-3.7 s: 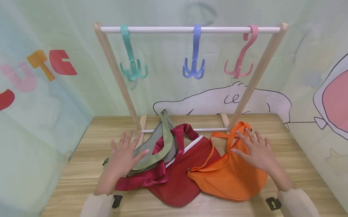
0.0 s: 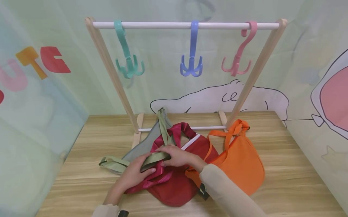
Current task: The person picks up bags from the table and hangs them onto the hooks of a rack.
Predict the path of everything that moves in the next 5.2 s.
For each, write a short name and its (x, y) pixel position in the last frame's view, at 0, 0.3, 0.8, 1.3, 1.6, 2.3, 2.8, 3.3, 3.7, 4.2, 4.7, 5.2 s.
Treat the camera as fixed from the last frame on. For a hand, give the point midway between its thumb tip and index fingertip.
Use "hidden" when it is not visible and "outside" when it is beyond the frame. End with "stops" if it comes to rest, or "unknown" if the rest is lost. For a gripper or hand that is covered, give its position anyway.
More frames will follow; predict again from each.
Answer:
gray waist bag with green strap: (147, 145) (147, 145) (147, 145) (147, 144) (147, 144) (149, 145) (147, 155) (145, 156) stops
left hand: (148, 160) (147, 159) (146, 157) (145, 155) (146, 156) (144, 153) (140, 149) (135, 142) (133, 139) (131, 136) (128, 128) (124, 118)
right hand: (153, 157) (153, 157) (153, 156) (154, 152) (153, 153) (153, 150) (155, 146) (159, 139) (161, 134) (162, 131) (160, 124) (159, 114)

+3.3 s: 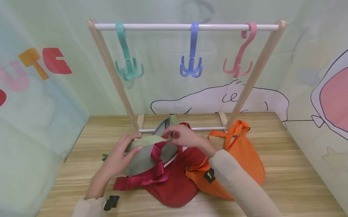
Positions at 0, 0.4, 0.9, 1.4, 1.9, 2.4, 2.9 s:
left hand: (136, 142) (133, 139) (132, 136) (129, 128) (125, 118) (122, 110) (117, 103)
right hand: (159, 140) (162, 135) (162, 132) (161, 124) (159, 115) (159, 108) (159, 101)

